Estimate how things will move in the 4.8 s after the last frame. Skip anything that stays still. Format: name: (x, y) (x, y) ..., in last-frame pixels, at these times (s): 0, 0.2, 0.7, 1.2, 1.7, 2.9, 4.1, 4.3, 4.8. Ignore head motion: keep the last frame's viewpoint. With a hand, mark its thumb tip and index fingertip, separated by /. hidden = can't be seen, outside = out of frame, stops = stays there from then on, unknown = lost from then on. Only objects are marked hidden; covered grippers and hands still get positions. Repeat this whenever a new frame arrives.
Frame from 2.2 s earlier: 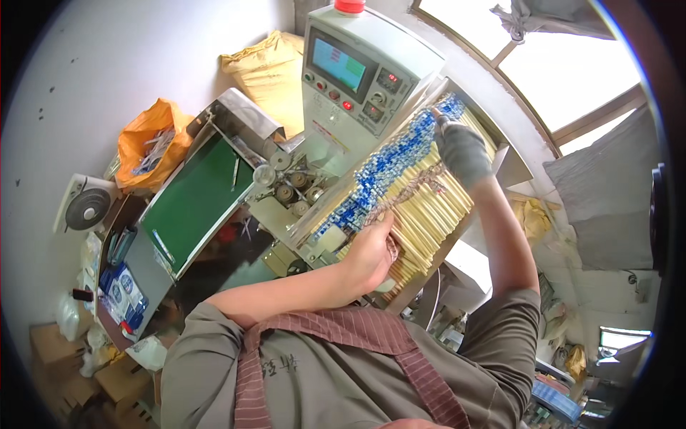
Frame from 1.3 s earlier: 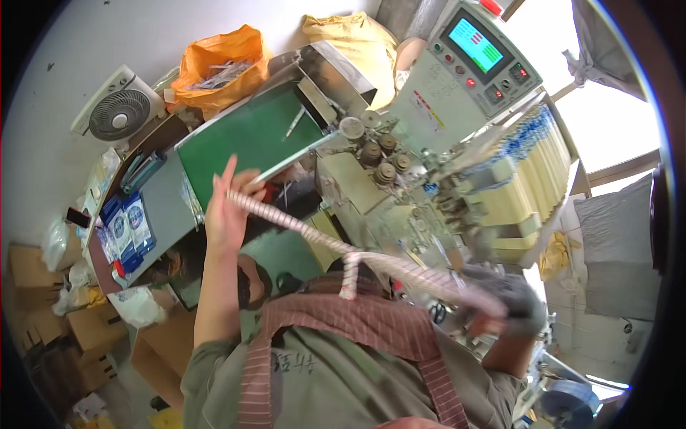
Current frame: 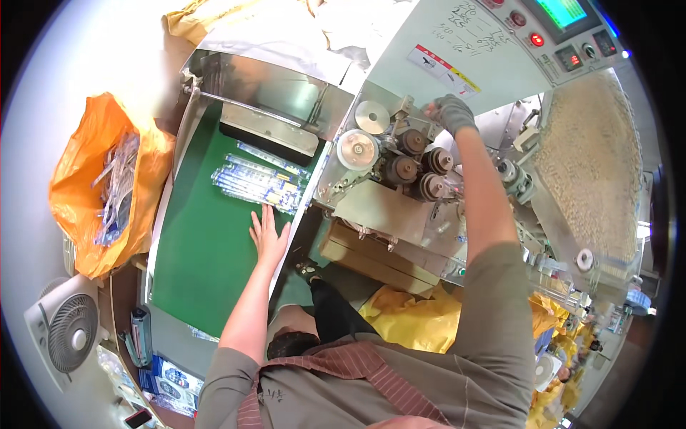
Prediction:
bundle of wrapped chopsticks: (204, 335) (204, 335) (204, 335) (204, 335) (200, 336) (194, 385) (235, 400) (234, 399) (240, 397)
left hand: (285, 226)/(266, 205) (278, 238)/(260, 216) (259, 244)/(242, 235) (228, 287)/(211, 277) (230, 316)/(199, 321) (217, 378)/(187, 378) (199, 403)/(195, 399) (192, 396)/(192, 398) (186, 404)/(183, 402)
right hand: (427, 112)/(432, 108) (408, 124)/(408, 117) (467, 95)/(470, 89) (304, 194)/(302, 190) (236, 351)/(224, 343) (204, 390)/(184, 381) (217, 385)/(222, 384) (215, 386)/(220, 384) (223, 383)/(224, 379)

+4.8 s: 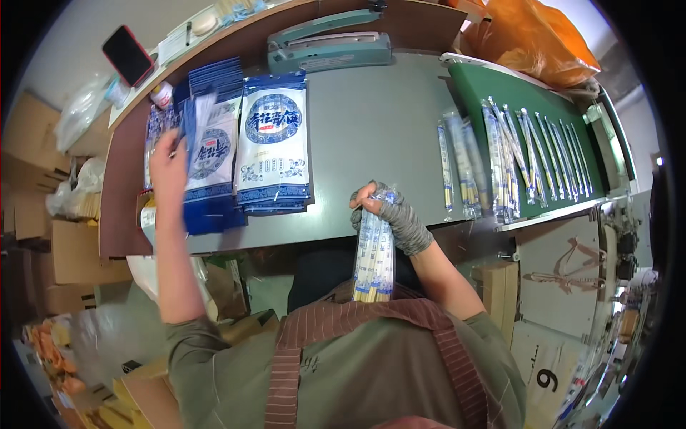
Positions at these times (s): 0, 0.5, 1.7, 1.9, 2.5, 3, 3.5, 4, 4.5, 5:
bundle of wrapped chopsticks: (375, 249) (388, 257) hidden hidden hidden hidden hidden hidden hidden hidden
blue and white printed bag: (199, 134) (349, 157) (380, 115) (366, 110) (254, 131) (258, 136) stops
bundle of wrapped chopsticks: (482, 164) (482, 164) (482, 164) (482, 164) (482, 164) (454, 152) (380, 151) (373, 153) (390, 119) (337, 258)
left hand: (200, 147)/(202, 141) (355, 197)/(359, 188) (329, 85)/(344, 71) (309, 26)/(319, 21) (247, 195)/(253, 179) (469, 153)/(445, 118) (384, 126)/(351, 106) (395, 110)/(362, 108) (409, 177)/(393, 120) (308, 226)/(306, 213)
right hand: (370, 199)/(361, 202) (364, 200)/(362, 202) (423, 91)/(423, 80) (390, 37)/(394, 35) (405, 239)/(403, 234) (441, 201)/(457, 180) (484, 166)/(491, 144) (372, 112)/(378, 103) (369, 156)/(404, 78) (359, 185)/(360, 189)

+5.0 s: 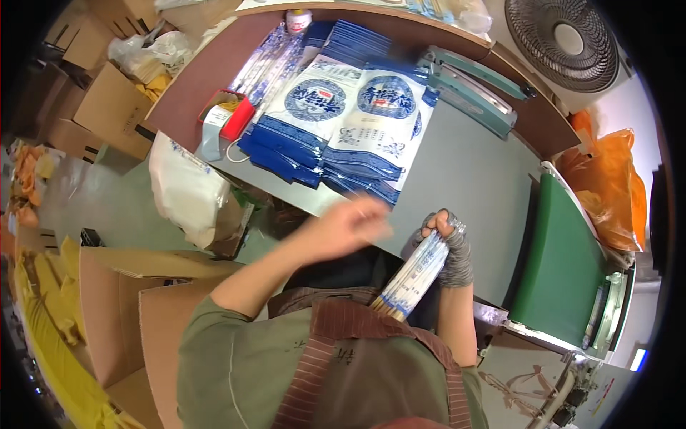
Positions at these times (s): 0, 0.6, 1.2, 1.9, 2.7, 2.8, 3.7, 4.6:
bundle of wrapped chopsticks: (416, 273) (397, 256) (412, 239) (422, 231) (419, 262) (421, 259) (437, 294) (461, 330)
blue and white printed bag: hidden hidden (321, 102) (342, 36) (306, 71) (309, 77) (317, 43) (497, 182)
left hand: (377, 225)/(379, 214) (294, 156)/(300, 124) (342, 64)/(333, 50) outside (272, 86)/(290, 75) (274, 85)/(284, 82) outside (475, 210)/(476, 206)
right hand: (442, 222)/(436, 224) (425, 204)/(421, 210) (433, 204)/(427, 211) (437, 201)/(431, 206) (439, 219)/(433, 222) (443, 216)/(436, 220) (462, 248)/(454, 250) (481, 288)/(472, 284)

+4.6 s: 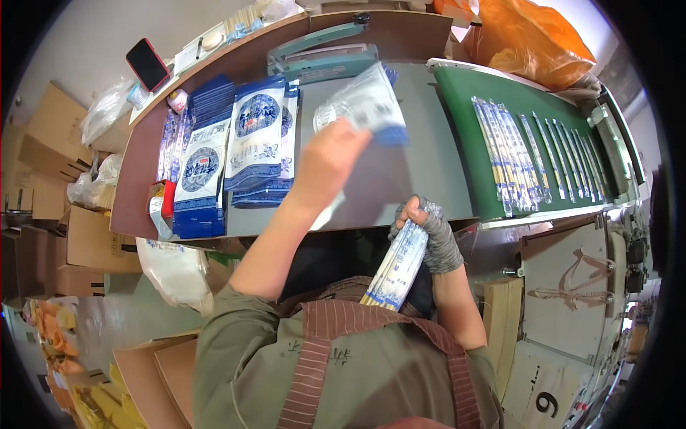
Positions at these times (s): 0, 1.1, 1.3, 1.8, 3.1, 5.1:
bundle of wrapped chopsticks: (398, 264) (362, 250) (361, 259) (351, 259) hidden hidden
blue and white printed bag: (362, 109) (324, 142) (344, 151) (332, 158) (352, 188) (217, 45)
left hand: (361, 148)/(358, 144) (340, 186)/(340, 180) (345, 198)/(348, 191) (337, 229)/(332, 204) (342, 93)/(337, 66) (195, 94)/(227, 81)
right hand: (414, 211)/(408, 213) (350, 197)/(350, 196) (350, 207)/(350, 198) (358, 271)/(357, 241) (392, 107)/(371, 90) (235, 28)/(236, 25)

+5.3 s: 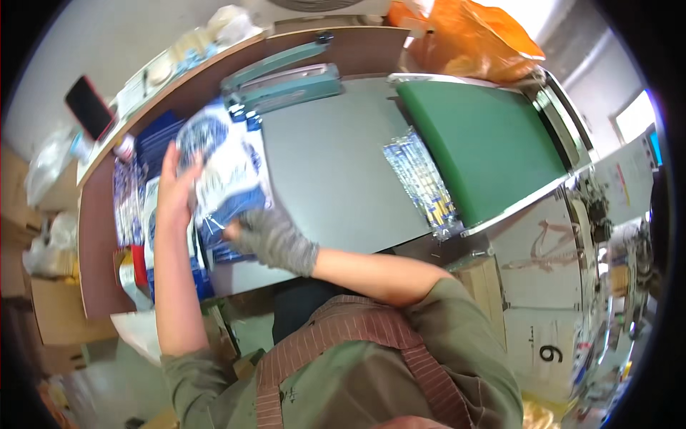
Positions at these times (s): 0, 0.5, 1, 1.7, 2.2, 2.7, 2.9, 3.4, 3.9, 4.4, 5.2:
blue and white printed bag: (223, 172) (227, 187) (250, 176) (188, 398) outside (232, 378) (233, 377) hidden hidden hidden hidden
stack of filled blue and white bags: (234, 193) (244, 194) (254, 184) (200, 413) outside (237, 382) (238, 381) hidden hidden hidden hidden
bundle of wrapped chopsticks: (422, 184) (422, 184) (422, 184) (422, 184) (422, 184) (422, 184) (422, 184) (422, 184) (352, 187) (282, 208) (219, 183)
left hand: (198, 163)/(179, 145) (223, 168)/(190, 165) (242, 145)/(224, 152) outside/(140, 385) outside (234, 387)/(233, 400) (234, 387)/(241, 405) (131, 406)/(123, 402) (352, 181)/(319, 155) (262, 191)/(244, 179) (233, 200)/(222, 180)
right hand: (229, 227)/(236, 227) (242, 170)/(262, 156) (254, 160)/(269, 150) (181, 377)/(177, 355) outside (135, 412)/(120, 388) (146, 378)/(128, 354) (342, 274)/(348, 270) (356, 206)/(360, 188) (304, 190)/(308, 177) (211, 201)/(217, 161)

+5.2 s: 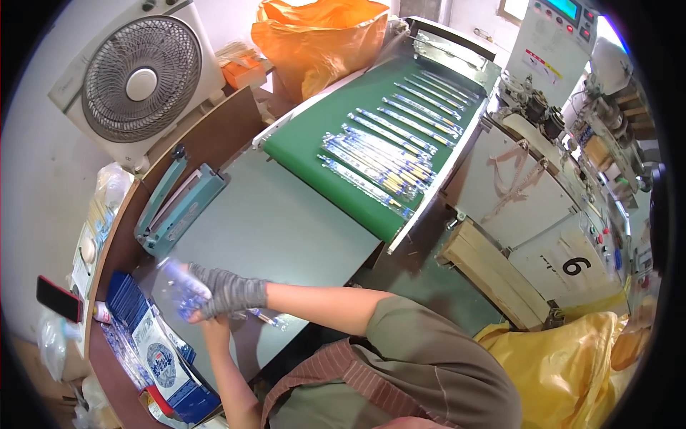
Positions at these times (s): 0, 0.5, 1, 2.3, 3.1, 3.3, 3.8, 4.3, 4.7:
bundle of wrapped chopsticks: (184, 292) (273, 308) (232, 223) (386, 308) (346, 332) (343, 334) (357, 312) (360, 293) (360, 311)
sheaf of flat blue and white bags: (169, 370) (169, 370) (169, 370) (167, 362) (173, 376) (185, 389) (180, 372) stops
fanned sheaf of blue and white bags: (126, 300) (126, 300) (126, 300) (126, 300) (126, 300) (126, 300) (137, 294) (124, 305) (126, 221)
left hand: (216, 303)/(195, 289) (231, 280)/(234, 273) (262, 300)/(186, 263) (196, 421)/(173, 389) (252, 397)/(196, 376) (264, 403)/(212, 390) (171, 303)/(138, 311) (121, 324)/(120, 323) (69, 240)/(77, 227)
right hand: (192, 315)/(178, 271) (235, 298)/(243, 269) (226, 282)/(212, 219) (295, 310)/(300, 320) (286, 300)/(296, 302) (282, 302)/(293, 306) (304, 278)/(310, 282) (310, 267)/(315, 272) (307, 278)/(311, 282)

